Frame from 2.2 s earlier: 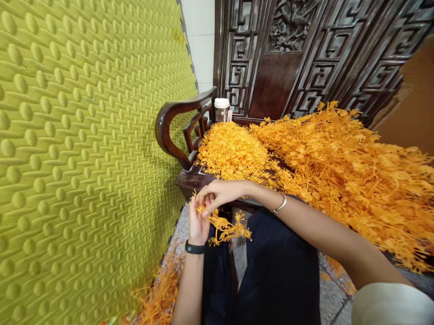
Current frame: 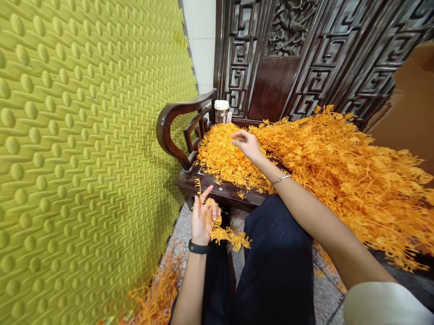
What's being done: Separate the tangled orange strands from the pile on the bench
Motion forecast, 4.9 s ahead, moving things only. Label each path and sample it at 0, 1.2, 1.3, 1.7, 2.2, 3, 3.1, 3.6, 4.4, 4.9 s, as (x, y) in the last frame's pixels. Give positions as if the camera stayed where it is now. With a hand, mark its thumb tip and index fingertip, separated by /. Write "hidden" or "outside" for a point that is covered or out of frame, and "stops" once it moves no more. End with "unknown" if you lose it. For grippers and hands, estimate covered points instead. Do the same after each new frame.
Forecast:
orange branching plastic sprig: (220, 227) (211, 207) (211, 207) (211, 207) (211, 215) (204, 218) (204, 220) (216, 226) (213, 218) (208, 213)
left hand: (199, 196)/(213, 187) (202, 199)/(195, 185) (204, 200)/(195, 186) (209, 198)/(202, 198) (208, 198)/(205, 196) (204, 200)/(205, 197) (203, 201)/(205, 199) (215, 204)/(216, 189) (189, 197)/(194, 189) (178, 200)/(183, 195)
right hand: (233, 142)/(233, 139) (208, 203)/(211, 204) (206, 201)/(209, 201) (204, 196)/(206, 192) (202, 189)/(205, 188) (207, 195)/(207, 194) (207, 197)/(207, 195) (214, 157)/(215, 155) (240, 139)/(247, 128) (216, 189)/(211, 188)

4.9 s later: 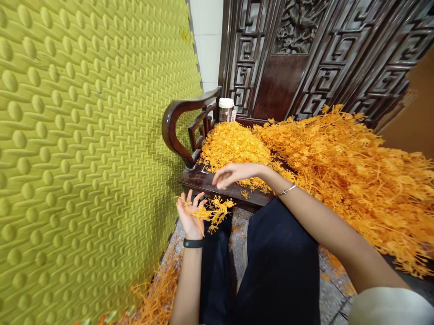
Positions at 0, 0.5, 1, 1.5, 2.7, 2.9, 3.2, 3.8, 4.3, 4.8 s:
orange branching plastic sprig: (212, 211) (213, 207) (215, 206) (225, 213) (215, 202) (215, 207) (217, 217) (211, 210) (208, 213) (207, 215)
left hand: (182, 197)/(187, 193) (210, 200)/(208, 191) (215, 200)/(218, 201) (223, 204)/(226, 211) (204, 196)/(207, 195) (209, 196)/(210, 196) (217, 201)/(217, 201) (211, 200)/(211, 198) (207, 205)/(209, 206) (202, 211)/(200, 215)
right hand: (221, 188)/(216, 186) (210, 201)/(210, 199) (207, 197)/(209, 193) (218, 154)/(220, 153) (218, 183)/(217, 184) (219, 194)/(218, 189) (206, 202)/(211, 192) (209, 199)/(209, 195) (203, 198)/(206, 196) (200, 204)/(203, 202)

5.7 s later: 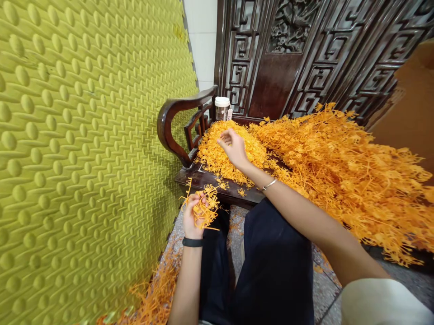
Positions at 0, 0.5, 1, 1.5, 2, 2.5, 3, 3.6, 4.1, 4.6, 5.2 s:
left hand: (199, 202)/(197, 200) (200, 200)/(199, 199) (203, 199)/(202, 198) (202, 198)/(201, 196) (200, 199)/(198, 194) (201, 200)/(198, 196) (196, 195)/(201, 199) (208, 196)/(206, 190) (204, 197)/(205, 204) (199, 197)/(200, 205) (199, 196)/(201, 204)
right hand: (218, 141)/(219, 138) (234, 149)/(236, 142) (226, 158)/(231, 140) (224, 156)/(230, 139) unknown

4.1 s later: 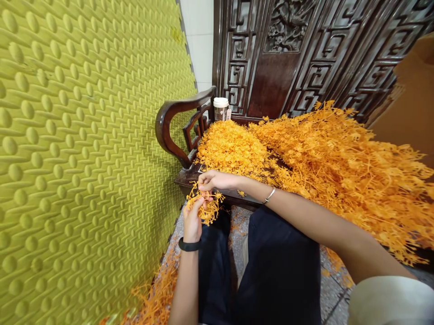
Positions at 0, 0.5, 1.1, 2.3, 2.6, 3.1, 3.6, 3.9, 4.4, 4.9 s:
left hand: (203, 198)/(205, 205) (199, 198)/(200, 206) (199, 197)/(201, 205) (211, 199)/(215, 196) (213, 199)/(216, 198) (207, 198)/(211, 198) (208, 196)/(205, 192) (205, 196)/(206, 197) (202, 199)/(204, 207) (196, 197)/(201, 203)
right hand: (198, 190)/(203, 190) (195, 179)/(201, 184) (196, 178)/(198, 186) (235, 135)/(241, 133) (243, 136)/(247, 132) (215, 162)/(212, 153) (210, 194)/(212, 192) (209, 196)/(212, 194) (201, 190)/(206, 190) (227, 135)/(225, 138)

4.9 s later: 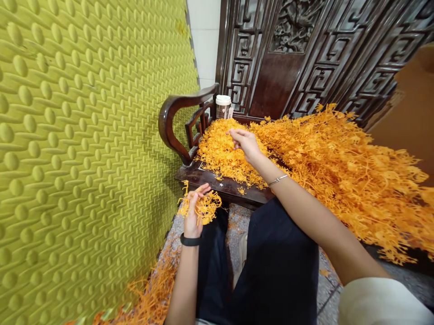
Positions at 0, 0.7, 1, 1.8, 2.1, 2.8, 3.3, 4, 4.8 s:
orange branching plastic sprig: (202, 205) (207, 204) (209, 203) (211, 206) (212, 207) (210, 208) (227, 217) (218, 204) (211, 205)
left hand: (197, 194)/(202, 199) (195, 194)/(206, 190) (205, 195)/(203, 186) (215, 197)/(213, 192) (218, 199)/(213, 195) (214, 199)/(211, 194) (232, 207)/(220, 183) (211, 194)/(212, 183) (193, 196)/(199, 186)
right hand: (230, 133)/(228, 136) (219, 154)/(221, 160) (215, 197)/(222, 194) (215, 185)/(214, 186) (212, 193)/(214, 192) (211, 193)/(213, 193) (207, 165)/(208, 163) (222, 159)/(220, 158) (212, 203)/(211, 202)

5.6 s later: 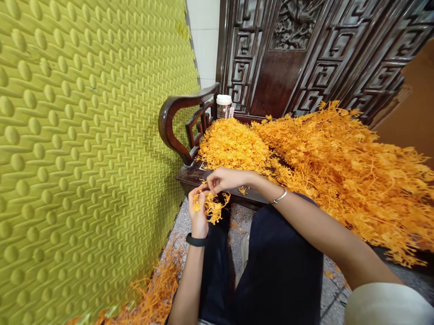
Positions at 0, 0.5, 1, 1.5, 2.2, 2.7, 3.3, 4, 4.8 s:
orange branching plastic sprig: (212, 204) (211, 205) (213, 210) (208, 213) (201, 224) (192, 231) (211, 224) (207, 199) (206, 200)
left hand: (202, 193)/(201, 188) (207, 194)/(205, 191) (213, 196)/(211, 192) (207, 199)/(209, 194) (199, 207)/(206, 208) (193, 217)/(194, 215) (203, 200)/(217, 191) (187, 191)/(201, 180) (203, 195)/(204, 188)
right hand: (215, 193)/(214, 195) (208, 190)/(208, 188) (212, 191)/(215, 188) (208, 191)/(210, 190) (203, 201)/(206, 198) (198, 207)/(201, 208) (226, 142)/(227, 141) (211, 186)/(207, 186) (205, 182)/(206, 180)

